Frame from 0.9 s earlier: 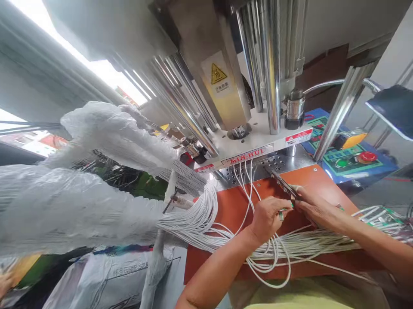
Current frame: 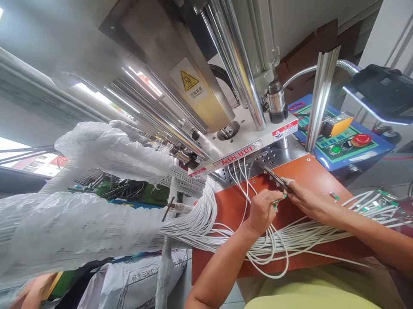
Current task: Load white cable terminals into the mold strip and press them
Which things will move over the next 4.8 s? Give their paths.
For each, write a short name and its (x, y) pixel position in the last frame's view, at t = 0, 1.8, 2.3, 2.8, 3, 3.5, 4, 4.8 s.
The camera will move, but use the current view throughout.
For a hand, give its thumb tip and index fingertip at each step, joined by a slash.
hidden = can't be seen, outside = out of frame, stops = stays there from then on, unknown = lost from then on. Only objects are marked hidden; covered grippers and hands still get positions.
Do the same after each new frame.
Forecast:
small bunch of white cables with terminals: (272, 238) (275, 239) (271, 229) stops
left hand: (275, 200)/(285, 199) (280, 206)/(290, 199) (272, 192)/(278, 190) (276, 194)/(278, 193) (279, 195)/(281, 195) (274, 195)/(281, 196) stops

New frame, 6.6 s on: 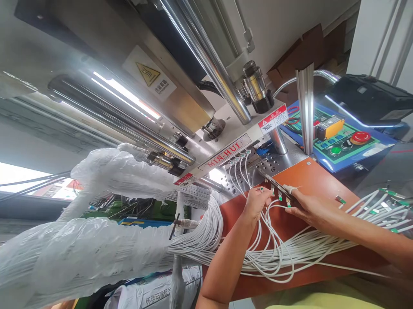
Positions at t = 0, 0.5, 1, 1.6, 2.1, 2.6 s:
small bunch of white cables with terminals: (270, 230) (270, 230) (266, 226) (265, 224) (264, 223) (270, 226)
left hand: (275, 191)/(272, 197) (275, 188)/(270, 195) (256, 184)/(258, 190) (269, 192)/(264, 193) (268, 189)/(265, 191) (279, 187)/(278, 194)
right hand: (289, 207)/(284, 193) (289, 207)/(285, 193) (288, 207)/(283, 192) (289, 207)/(285, 194) (288, 207)/(284, 195) (303, 212)/(295, 192)

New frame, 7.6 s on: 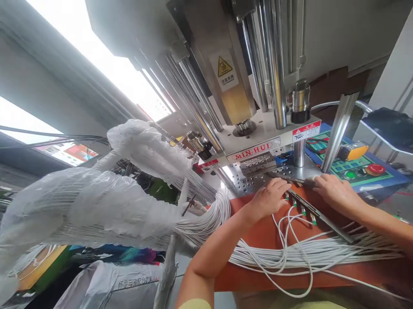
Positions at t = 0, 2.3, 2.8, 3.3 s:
dark metal mold strip: (314, 211) (264, 158) (265, 158) (260, 160)
small bunch of white cables with terminals: (286, 232) (248, 196) (254, 199) (251, 196)
left hand: (287, 203)/(296, 190) (265, 166)/(263, 160) (260, 170)/(263, 165) (259, 171)/(259, 168)

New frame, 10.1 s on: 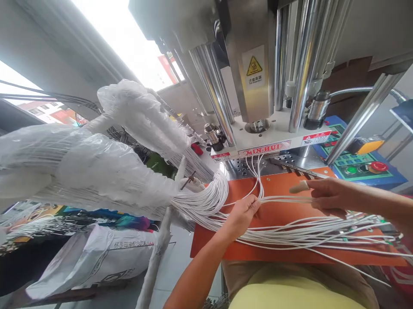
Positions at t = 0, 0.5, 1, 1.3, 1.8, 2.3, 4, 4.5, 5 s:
dark metal mold strip: (301, 170) (301, 170) (301, 170) (301, 170) (291, 167) (297, 180) (291, 178) (294, 179) (295, 180)
small bunch of white cables with terminals: (281, 199) (299, 241) (291, 233) (300, 229) (286, 223) (290, 227) (286, 222) (282, 219) (284, 218)
left hand: (262, 201)/(259, 214) (313, 239)/(307, 221) (311, 202)/(310, 214) (317, 194)/(309, 208) (300, 190)/(292, 195) (305, 195)/(299, 199) (287, 184)/(288, 190) (285, 180)/(285, 188) (292, 184)/(286, 185)

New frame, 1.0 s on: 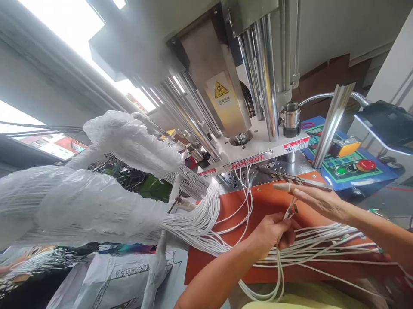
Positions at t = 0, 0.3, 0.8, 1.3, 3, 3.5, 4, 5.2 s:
dark metal mold strip: (292, 179) (292, 179) (281, 175) (286, 189) (281, 187) (283, 188) stops
small bunch of white cables with terminals: (279, 253) (286, 249) (276, 239) (282, 244) (277, 238) (272, 236) (273, 235) (272, 227)
left hand: (295, 217)/(298, 228) (300, 208)/(296, 222) (287, 202)/(282, 206) (294, 206)/(288, 211) (275, 196)/(278, 201) (272, 192)/(274, 200) (279, 196)/(274, 196) (275, 189)/(273, 189)
right hand: (293, 195)/(279, 186) (290, 204)/(272, 190) (307, 184)/(298, 185) (297, 203)/(293, 200) (289, 208)/(283, 191) (289, 206)/(285, 192) (290, 206)/(285, 192) (290, 205)/(290, 197)

